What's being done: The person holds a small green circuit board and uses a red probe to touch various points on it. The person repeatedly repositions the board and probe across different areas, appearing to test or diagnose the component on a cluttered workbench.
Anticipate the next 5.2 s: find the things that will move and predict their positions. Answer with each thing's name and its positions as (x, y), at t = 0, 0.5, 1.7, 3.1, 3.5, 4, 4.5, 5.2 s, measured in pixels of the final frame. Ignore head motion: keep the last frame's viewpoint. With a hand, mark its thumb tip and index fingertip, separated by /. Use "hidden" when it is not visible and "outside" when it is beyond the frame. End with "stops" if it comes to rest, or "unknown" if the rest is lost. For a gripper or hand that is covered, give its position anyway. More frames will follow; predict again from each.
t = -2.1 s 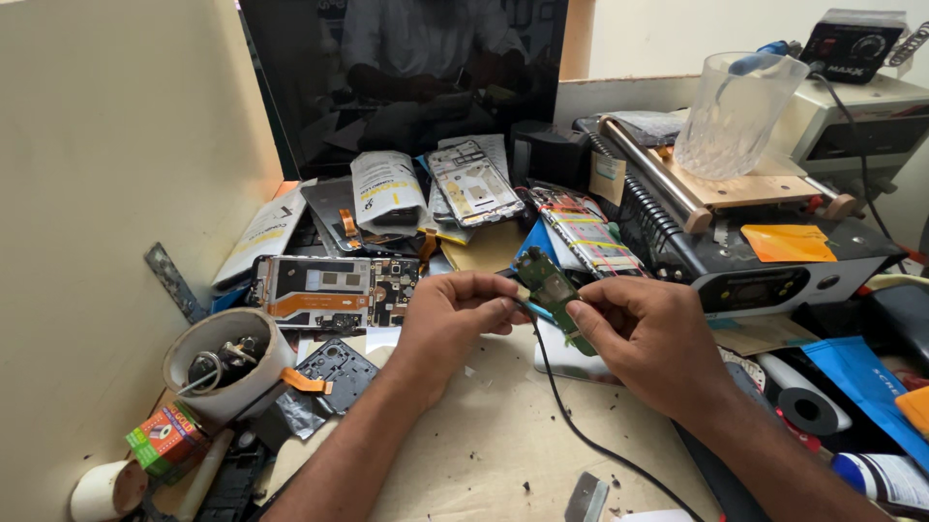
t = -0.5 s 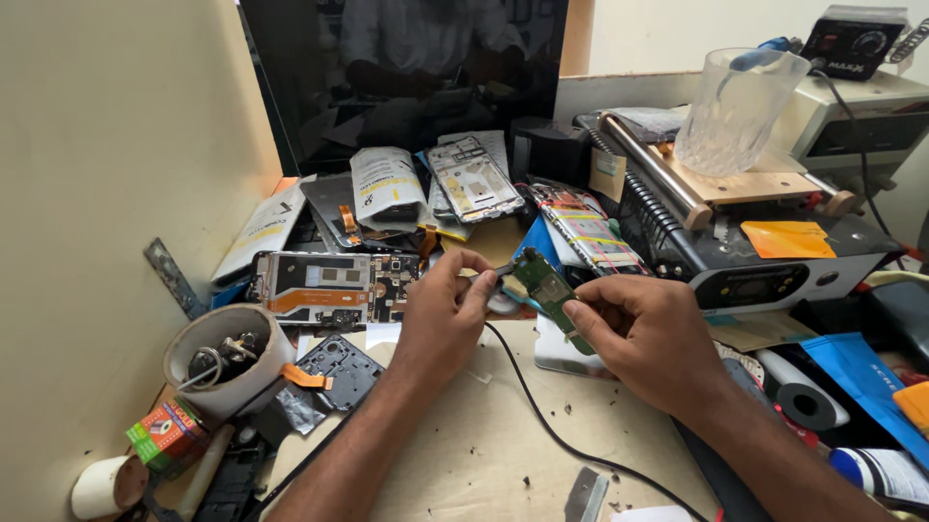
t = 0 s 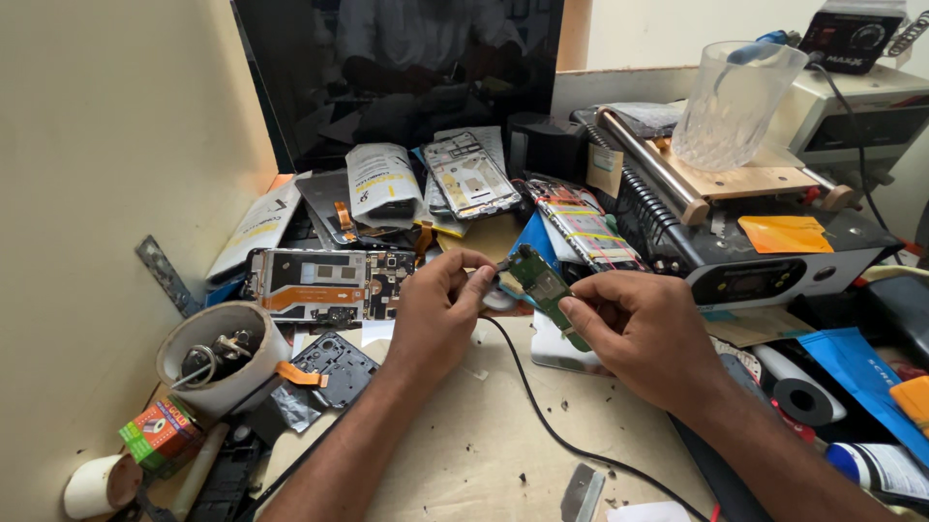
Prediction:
black test lead cable: (547, 426) (556, 428) (558, 428) (561, 434) (566, 438) stops
left hand: (490, 271)/(492, 271) (496, 277)/(498, 279) (512, 279)/(517, 305) (531, 321)/(517, 334) (548, 366)/(519, 351) (548, 370)/(516, 356) (531, 332)/(494, 332) (522, 348)/(501, 330)

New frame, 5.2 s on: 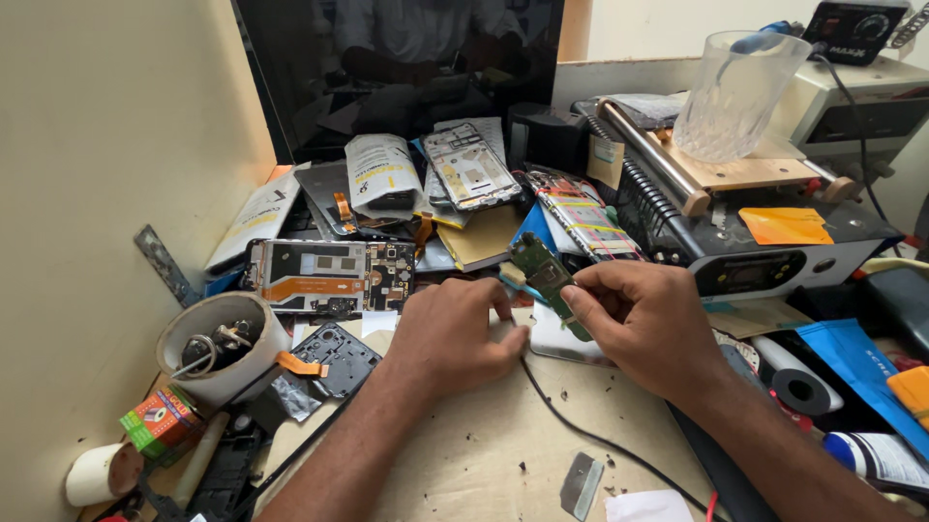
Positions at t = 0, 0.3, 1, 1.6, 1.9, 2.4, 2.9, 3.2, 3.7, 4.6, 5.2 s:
small green circuit board: (546, 277) (547, 277) (547, 278) (547, 277) (547, 277) (544, 283) (541, 290) (545, 287) (546, 293) (542, 304) (543, 308)
black test lead cable: (569, 425) (578, 419) (564, 426) (580, 411) (583, 411) (583, 411) (537, 363) (535, 354) (547, 348) (544, 355) (553, 364)
left hand: (521, 338)/(500, 321) (509, 331)/(501, 313) (506, 311)/(514, 302) (501, 291)/(511, 286) (500, 289)/(500, 283) (499, 285)/(503, 277) (498, 288)/(504, 285) (499, 284)/(482, 267) (490, 274)/(489, 250) (486, 277)/(491, 279) (489, 277)/(492, 275)
right hand: (572, 294)/(575, 287) (572, 294)/(575, 288) (571, 293)/(576, 289) (572, 291)/(578, 287) (570, 292)/(576, 284) (569, 298)/(573, 293) (564, 308)/(564, 297) (565, 298)/(565, 299) (562, 293)/(558, 300) (557, 303)/(555, 321) (561, 310)/(555, 321)

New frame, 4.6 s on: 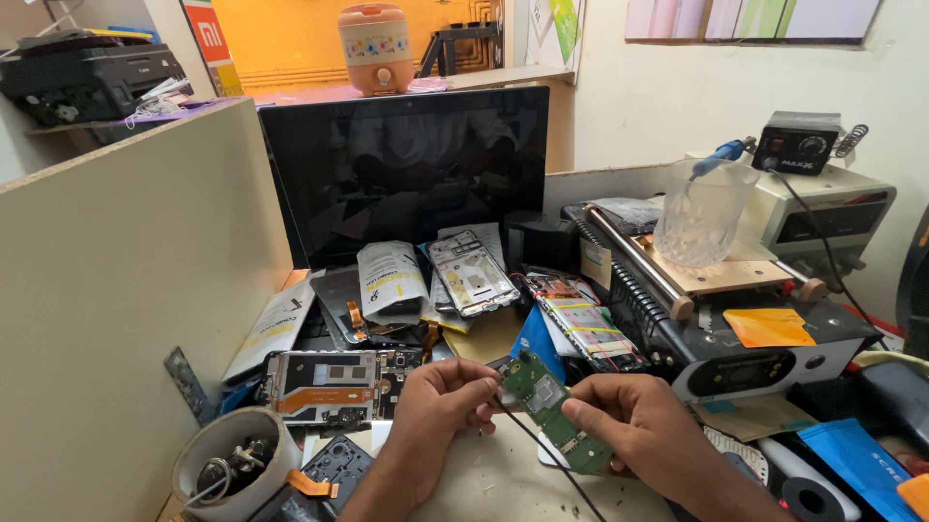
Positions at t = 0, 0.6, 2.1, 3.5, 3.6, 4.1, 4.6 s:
black test lead cable: (555, 461) (564, 472) (601, 515) outside stops
right hand: (564, 405)/(564, 424) (568, 412)/(563, 423) (565, 414)/(563, 418) (573, 404)/(580, 394) (574, 406)/(580, 397) (573, 407)/(580, 403) (568, 419)/(571, 402)

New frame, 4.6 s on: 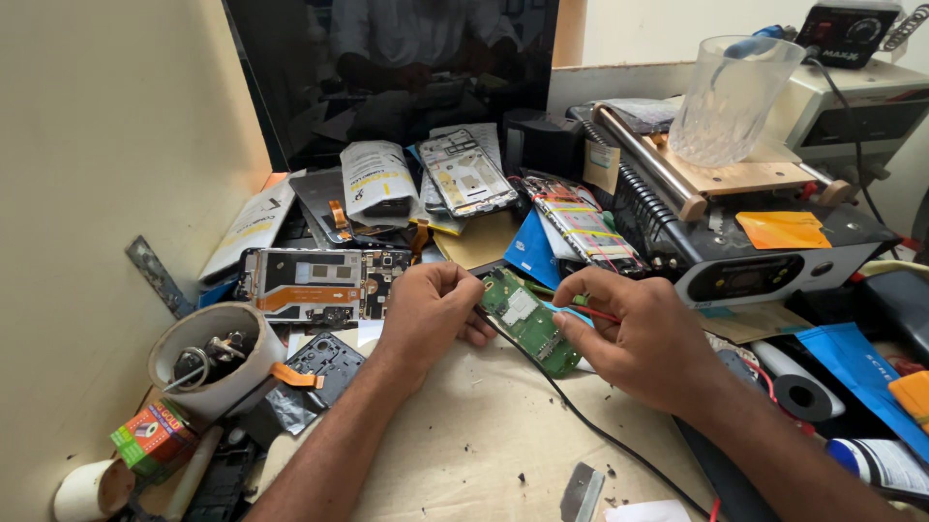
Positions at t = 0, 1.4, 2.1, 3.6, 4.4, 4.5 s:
small green circuit board: (528, 322) (533, 323) (532, 322) (527, 313) (536, 294) (542, 287)
red test probe: (598, 313) hidden (607, 326) (590, 304) (593, 283) (602, 276)
left hand: (480, 282)/(485, 298) (481, 284)/(488, 300) (482, 281)/(487, 298) (477, 279)/(484, 285) (483, 287)/(494, 278) (487, 290)/(498, 277)
right hand: (559, 322)/(563, 306) (572, 307)/(560, 301) (576, 324)/(572, 313) (565, 315)/(558, 314) (581, 302)/(575, 273) (592, 292)/(588, 264)

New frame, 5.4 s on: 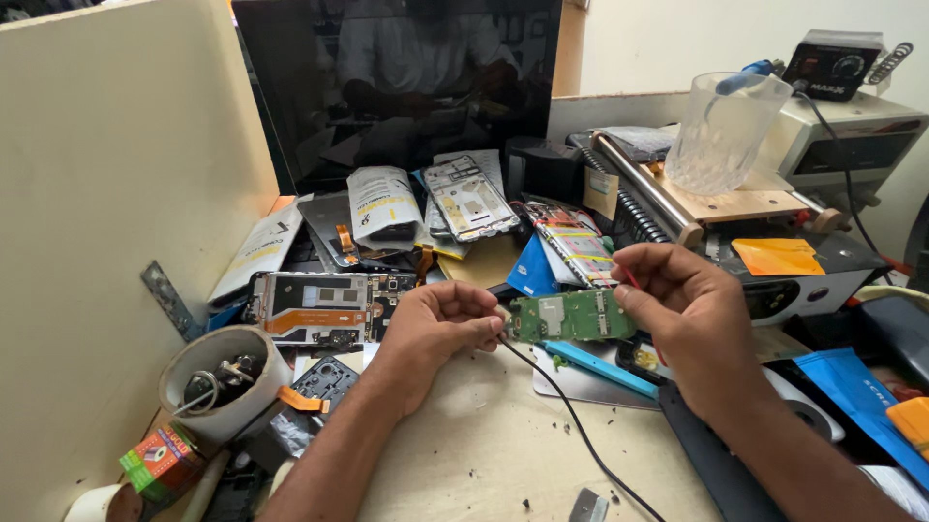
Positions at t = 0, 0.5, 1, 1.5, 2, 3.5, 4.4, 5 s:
small green circuit board: (570, 316) (574, 310) (570, 312) (566, 313) (566, 308) (568, 308) (563, 316) (541, 322)
black test lead cable: (575, 421) (584, 426) (586, 430) (591, 436) (587, 436) (587, 439) (583, 436) (575, 439)
red test probe: (633, 280) (639, 275) (635, 276) (630, 278) (635, 275) (637, 270) (622, 277) (596, 288)
left hand: (494, 322)/(494, 306) (498, 333)/(496, 300) (501, 334)/(502, 303) (500, 341)/(512, 315) (500, 328)/(505, 314) (499, 339)/(503, 319) (499, 345)/(515, 311) (488, 341)/(505, 314)
right hand: (617, 293)/(617, 265) (621, 291)/(621, 260) (619, 290)/(620, 262) (614, 291)/(612, 267) (618, 285)/(621, 262) (622, 278)/(628, 256) (610, 288)/(607, 264) (594, 308)/(589, 281)

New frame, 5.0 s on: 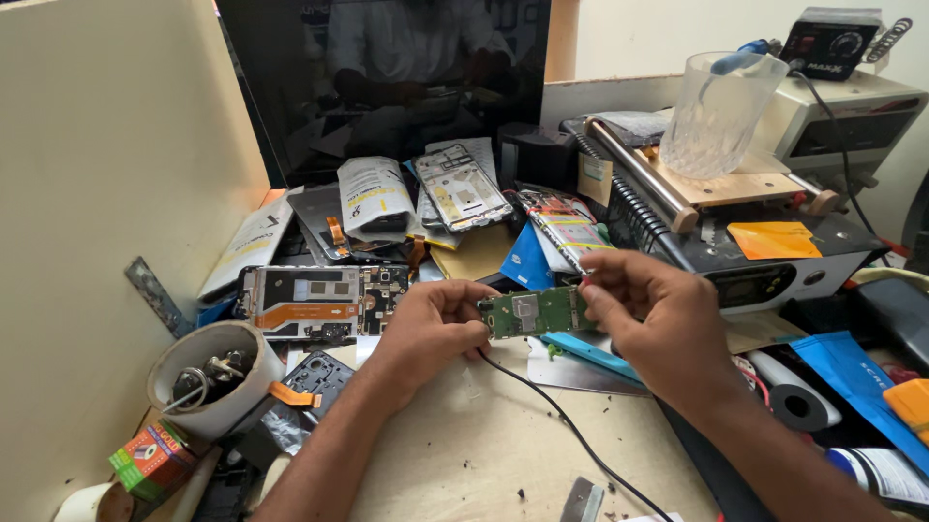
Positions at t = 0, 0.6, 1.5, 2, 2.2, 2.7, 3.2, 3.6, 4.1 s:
small green circuit board: (537, 312) (531, 325) (531, 328) (529, 328) (530, 328) stops
red test probe: (592, 276) (582, 309) (607, 329) (605, 328) (605, 329) (606, 330) (610, 328) (608, 329) (603, 333)
right hand: (591, 296)/(585, 269) (580, 313)/(573, 305) (575, 326)/(574, 314) (574, 329)/(575, 317) (573, 328)/(575, 316) (572, 330)/(573, 319) (575, 326)/(577, 314) (577, 328)/(577, 319) (576, 335)/(575, 323)

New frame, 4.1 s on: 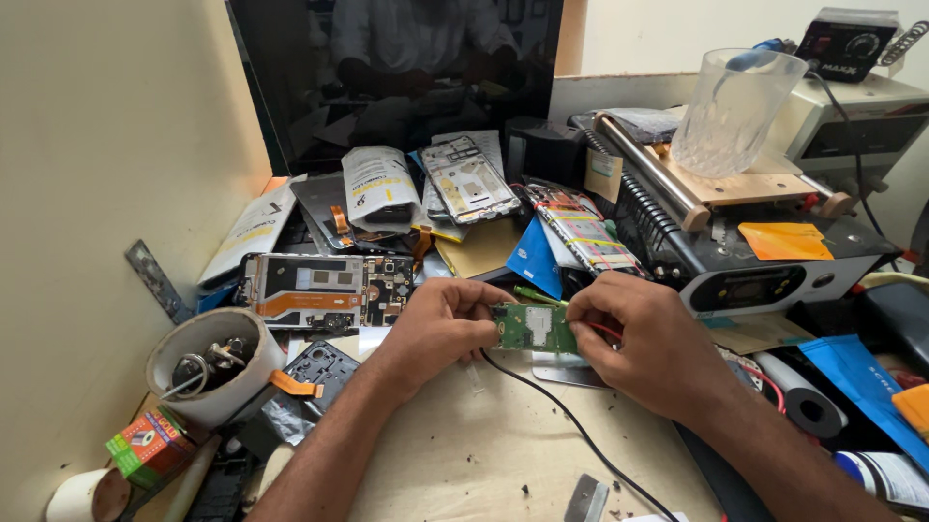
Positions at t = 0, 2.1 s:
right hand: (577, 332)/(577, 320) (573, 333)/(554, 320)

